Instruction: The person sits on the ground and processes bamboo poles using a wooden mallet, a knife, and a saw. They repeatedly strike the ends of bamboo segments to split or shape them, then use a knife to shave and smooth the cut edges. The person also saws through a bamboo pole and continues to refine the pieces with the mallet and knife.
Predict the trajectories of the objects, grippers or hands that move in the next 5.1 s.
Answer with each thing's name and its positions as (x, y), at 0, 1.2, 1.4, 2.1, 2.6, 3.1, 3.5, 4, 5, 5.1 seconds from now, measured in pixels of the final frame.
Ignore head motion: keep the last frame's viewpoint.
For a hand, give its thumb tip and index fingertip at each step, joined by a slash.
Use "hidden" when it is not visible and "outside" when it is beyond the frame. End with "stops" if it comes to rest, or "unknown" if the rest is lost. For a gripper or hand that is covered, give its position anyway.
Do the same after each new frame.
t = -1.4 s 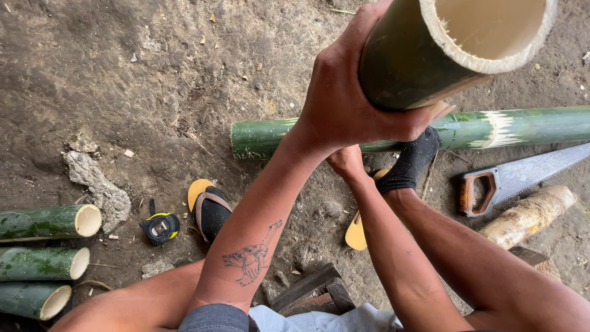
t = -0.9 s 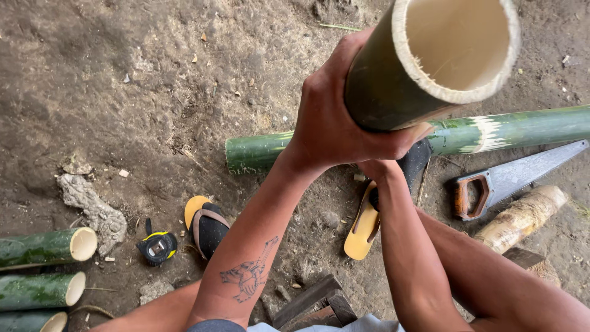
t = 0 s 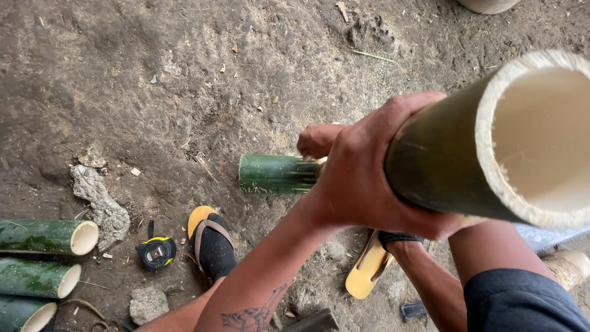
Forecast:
short green bamboo tube: (447, 157) (442, 68) (448, 63) (455, 74) (435, 80) (452, 119) (450, 163) (455, 205) (462, 225) (458, 230)
left hand: (461, 219)/(438, 108) (479, 117)/(460, 34) (486, 98)/(464, 33) (508, 89)/(491, 35) (477, 75)/(462, 37) (491, 129)/(478, 75) (480, 211)/(465, 116) (473, 248)/(478, 155) (472, 273)/(484, 175) (472, 268)/(484, 174)
right hand: (306, 161)/(306, 158) (386, 85)/(367, 68) (380, 81)/(367, 59) (341, 143)/(335, 140) (350, 149)/(349, 149) (373, 178)/(369, 172) (373, 191)/(365, 185) (369, 194)/(369, 192) (360, 195)/(357, 197) (363, 193)/(359, 194)

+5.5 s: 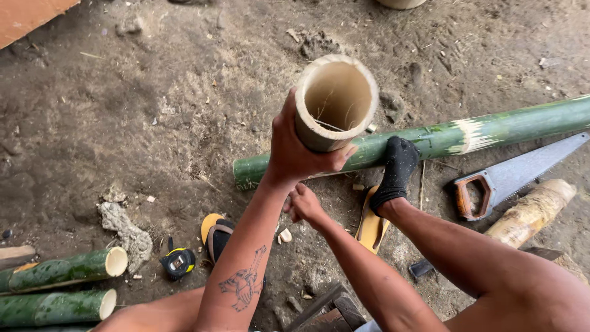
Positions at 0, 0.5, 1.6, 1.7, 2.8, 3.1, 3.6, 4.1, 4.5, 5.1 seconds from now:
short green bamboo tube: (330, 120) (331, 126) (333, 193) (332, 193) (339, 181) (313, 136) (277, 91) (464, 128) (474, 119) (517, 140)
long green bamboo pole: (433, 141) (433, 141) (433, 141) (433, 141) (433, 141) (433, 141) (433, 141) (436, 144) (426, 137) (425, 132)
small yellow pencil: hidden hidden hidden hidden (332, 163) (336, 167) (378, 104) (511, 118) (531, 107) (585, 131)
left hand: (348, 150)/(319, 84) (350, 151)/(322, 95) (348, 181)/(333, 151) (349, 182)/(332, 150) (359, 200)/(334, 146) (348, 162)/(316, 101) (204, 74)/(215, 66) (320, 177)/(307, 141) (307, 177)/(302, 144) (305, 164)/(306, 138)
right hand: (293, 187)/(291, 194) (276, 169)/(274, 165) (295, 187)/(293, 192) (297, 187)/(296, 193) (331, 166)/(330, 173) (332, 167)/(331, 176) (355, 147)/(383, 112) (477, 158)/(526, 139) (482, 148)/(530, 132) (514, 167)/(570, 162)

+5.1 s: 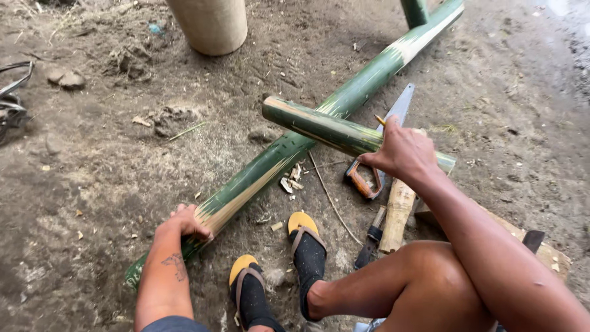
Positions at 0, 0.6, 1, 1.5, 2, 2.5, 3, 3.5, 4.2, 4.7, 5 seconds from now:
short green bamboo tube: (350, 136) (370, 155) (400, 159) (378, 153) (374, 147) (451, 145) (538, 154) (536, 155) (541, 176) (545, 180) (546, 182)
long green bamboo pole: (304, 136) (293, 142) outside stops
small yellow pencil: (380, 120) (400, 137) (436, 142) (418, 209) (409, 244) (418, 236) (427, 229) stops
machete with blue-black handle: (532, 243) (532, 243) (532, 243) (532, 243) (532, 243) (532, 243) outside outside outside outside outside
left hand: (208, 236)/(196, 207) (230, 214)/(210, 182) (308, 156)/(307, 152) (381, 133)/(374, 123) (400, 176)/(374, 151) (473, 162)/(451, 140) (563, 185)/(541, 154) (552, 182)/(534, 164) (570, 201)/(528, 165) (568, 203)/(541, 177) (567, 209)/(540, 175)
right hand: (360, 160)/(393, 136) (379, 177)/(415, 148) (403, 186)/(450, 156) (511, 218)/(513, 225) (414, 252)/(411, 249) (485, 259)/(490, 264) (501, 296)/(517, 300) (492, 270)/(502, 274) (508, 258)/(516, 261) (504, 254)/(510, 259) (525, 263)/(529, 269)

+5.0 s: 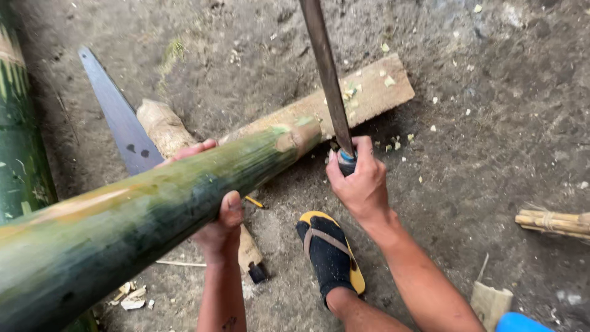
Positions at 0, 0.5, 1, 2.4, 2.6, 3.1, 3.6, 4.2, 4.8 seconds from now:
short green bamboo tube: (175, 203) (173, 199) (173, 202) (178, 216) (175, 215) (155, 173) (167, 196) (169, 207) (177, 213)
machete with blue-black handle: (328, 78) (339, 73) (335, 78) (339, 75) (314, 105) (320, 112) (304, 102) (313, 119) (303, 93)
left hand: (239, 196)/(179, 161) (233, 198)/(181, 157) (240, 204)/(182, 160) (249, 221)/(196, 168) (246, 215)/(195, 163) (216, 160)/(175, 146) (227, 175)/(178, 160) (230, 180)/(178, 163) (254, 185)/(195, 160)
right hand: (336, 163)/(345, 161) (343, 158)/(354, 155) (343, 164)/(355, 162) (349, 160)/(359, 157) (334, 162)/(342, 153) (334, 172)/(345, 162) (321, 163)/(332, 158) stops

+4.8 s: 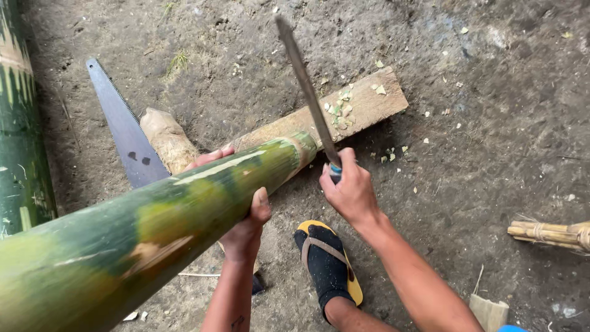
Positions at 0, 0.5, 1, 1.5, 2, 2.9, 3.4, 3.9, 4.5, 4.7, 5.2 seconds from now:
short green bamboo tube: (189, 212) (183, 208) (185, 208) (180, 203) (175, 200) (162, 207) (155, 197) (155, 200) (155, 200) (163, 211) (155, 206)
machete with blue-black handle: (310, 97) (331, 92) (317, 85) (336, 77) (338, 76) (333, 83) (340, 77) (343, 75) (307, 106) (302, 105) (311, 108)
left hand: (264, 186)/(206, 160) (253, 191)/(197, 156) (258, 194)/(196, 158) (248, 190)/(187, 161) (245, 194)/(184, 157) (221, 185)/(168, 167) (217, 177)/(168, 162) (218, 189)/(165, 159) (224, 189)/(167, 156) (244, 193)/(196, 155) (216, 206)/(159, 164)
right hand: (327, 166)/(338, 162) (340, 164)/(351, 163) (335, 167)/(344, 165) (341, 161)/(351, 162) (339, 165)/(348, 165) (328, 170)/(340, 169) (325, 167)/(334, 166) (331, 164)/(340, 162) (321, 165)/(327, 162) (317, 169)/(326, 164) (326, 171)/(337, 166)

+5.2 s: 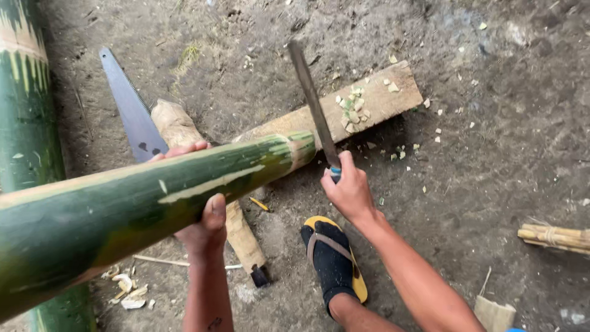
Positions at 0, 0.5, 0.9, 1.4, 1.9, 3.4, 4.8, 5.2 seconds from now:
short green bamboo tube: (161, 198) (166, 208) (161, 203) (149, 212) (149, 207) (153, 223) (141, 227) (136, 216)
machete with blue-black handle: (314, 109) (309, 106) (311, 128) (314, 89) (333, 85) (313, 85) (313, 88) (304, 105)
left hand: (222, 199)/(166, 158) (242, 200)/(182, 155) (231, 210)/(180, 159) (197, 211)/(135, 171) (205, 214)/(147, 170) (213, 242)/(158, 181) (210, 232)/(158, 176) (196, 218)/(153, 170)

